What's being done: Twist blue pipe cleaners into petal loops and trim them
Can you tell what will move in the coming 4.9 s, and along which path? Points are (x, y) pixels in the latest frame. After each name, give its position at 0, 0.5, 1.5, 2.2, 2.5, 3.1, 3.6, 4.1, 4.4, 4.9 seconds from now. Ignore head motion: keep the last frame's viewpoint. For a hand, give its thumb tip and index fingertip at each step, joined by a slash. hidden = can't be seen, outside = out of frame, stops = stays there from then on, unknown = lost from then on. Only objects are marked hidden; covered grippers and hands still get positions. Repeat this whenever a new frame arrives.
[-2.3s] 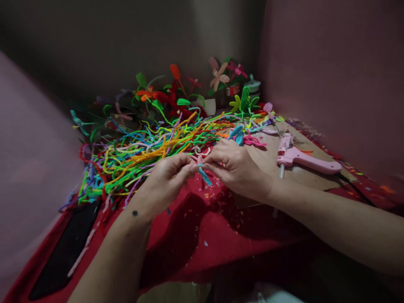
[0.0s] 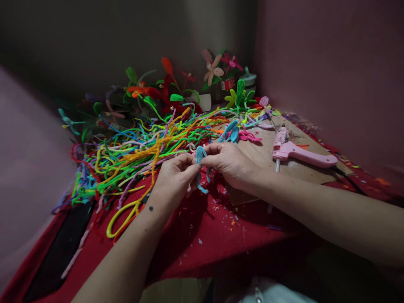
light blue pipe cleaner: (201, 161) (201, 157) (210, 150) (203, 155) stops
left hand: (204, 166)/(200, 168) (202, 166)/(199, 170) (207, 179)/(202, 184) (197, 160)/(194, 159) (204, 165)/(200, 166) (207, 172)/(207, 175) (210, 169)/(202, 170) (204, 164)/(201, 163) (203, 166)/(201, 163) (204, 165)/(206, 167)
right hand: (202, 165)/(200, 161) (199, 164)/(201, 161) (203, 145)/(209, 146) (198, 150)/(204, 155) (201, 151)/(204, 154) (199, 152)/(204, 155) (199, 154)/(204, 156) (194, 156)/(203, 158) (195, 154)/(201, 157) (196, 153)/(203, 155)

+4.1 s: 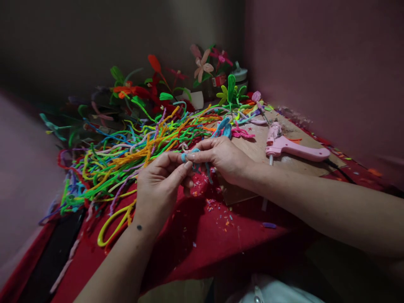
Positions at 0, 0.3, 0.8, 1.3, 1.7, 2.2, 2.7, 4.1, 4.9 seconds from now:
light blue pipe cleaner: (192, 157) (190, 155) (192, 156) (191, 159) (194, 160) (193, 158) (177, 149) (186, 156) (194, 162)
left hand: (193, 165)/(190, 165) (192, 168)/(190, 164) (194, 166)/(196, 168) (197, 168)/(190, 167) (205, 173)/(196, 169) (195, 167)/(195, 169) (180, 160)/(179, 163) (193, 166)/(188, 164) (196, 175)/(194, 173)
right hand: (182, 157)/(192, 159) (183, 155)/(190, 158) (184, 154)/(192, 156) (185, 153)/(191, 160) (187, 148)/(192, 155) (185, 149)/(193, 157) (184, 158)/(190, 163) (186, 150)/(193, 153) (182, 156)/(191, 161)

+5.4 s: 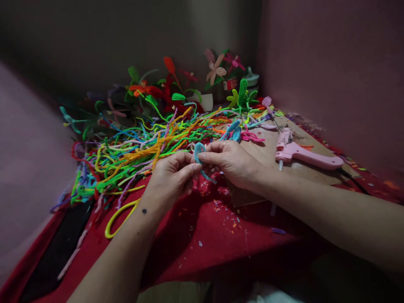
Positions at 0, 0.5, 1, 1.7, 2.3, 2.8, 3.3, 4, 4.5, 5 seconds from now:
light blue pipe cleaner: (199, 156) (198, 161) (197, 170) (197, 170) (195, 165) (194, 158) (200, 166) (197, 154) (201, 144) (201, 149)
left hand: (202, 166)/(197, 172) (194, 158)/(193, 153) (194, 166)/(195, 167) (195, 165)/(197, 165) (201, 168)/(202, 169) (201, 162)/(200, 169) (200, 158)/(199, 171) (199, 171)/(194, 183) (200, 156)/(199, 159) (206, 161)/(206, 166)
right hand: (195, 157)/(206, 162) (196, 162)/(202, 165) (198, 176)/(200, 180) (199, 177)/(202, 182) (199, 181)/(205, 182) (198, 173)/(206, 175) (202, 174)/(207, 177) (192, 167)/(204, 169) (193, 148)/(201, 149) (197, 156)/(202, 160)

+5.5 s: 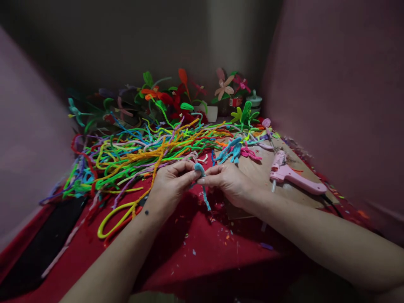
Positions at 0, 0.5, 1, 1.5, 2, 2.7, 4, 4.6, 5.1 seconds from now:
light blue pipe cleaner: (201, 177) (201, 180) (199, 184) (202, 185) (204, 172) (205, 166) (203, 171) (207, 167) (208, 169)
left hand: (204, 172)/(200, 175) (203, 177)/(201, 177) (203, 179)/(201, 183) (199, 169)/(202, 173) (201, 176)/(200, 180) (206, 174)/(205, 172) (190, 176)/(198, 167) (198, 183)/(200, 188) (205, 182)/(202, 193)
right hand: (196, 183)/(204, 185) (195, 188)/(204, 190) (196, 191)/(205, 195) (200, 188)/(208, 191) (201, 175)/(207, 178) (204, 173)/(205, 176) (205, 174)/(211, 178) (207, 175)/(210, 178) (201, 176)/(201, 180)

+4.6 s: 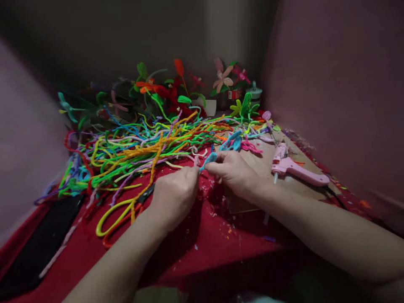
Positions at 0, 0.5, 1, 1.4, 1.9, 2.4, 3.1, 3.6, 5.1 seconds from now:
light blue pipe cleaner: (207, 162) (209, 163) (182, 146) (236, 138) (229, 145) stops
left hand: (198, 177)/(199, 182) (205, 176)/(202, 187) (190, 154)/(186, 160) (239, 140)/(233, 149) (197, 119)/(195, 122) unknown
right hand: (207, 168)/(210, 172) (201, 170)/(201, 173) (199, 161)/(203, 165) (186, 209)/(200, 204) (189, 211)/(205, 209) (190, 207)/(207, 209) (191, 198)/(206, 205) (189, 190)/(204, 199) (292, 68)/(284, 74)

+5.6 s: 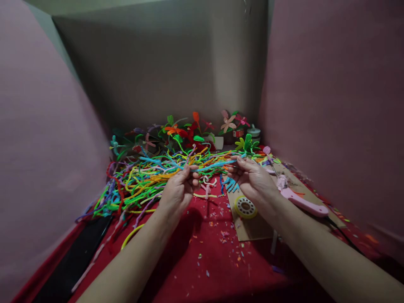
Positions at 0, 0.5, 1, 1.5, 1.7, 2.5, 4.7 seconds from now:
light blue pipe cleaner: (191, 171) (193, 178) (187, 177) (188, 175) (192, 178) (177, 170) (179, 176)
red-handled cutting pliers: (168, 215) (168, 215) (168, 215) (168, 215) (168, 215) hidden (138, 215)
left hand: (190, 165)/(195, 168) (167, 171)/(173, 172) (161, 168)/(166, 171) (163, 168)/(166, 172) (168, 168)/(170, 170) (199, 185)/(198, 188) (145, 230)/(142, 228)
right hand: (235, 158)/(235, 158) (229, 170)/(230, 168) (232, 172)/(232, 168) (236, 172)/(238, 168) (235, 173)/(236, 169) (213, 202)/(210, 198) (211, 198)/(211, 199)

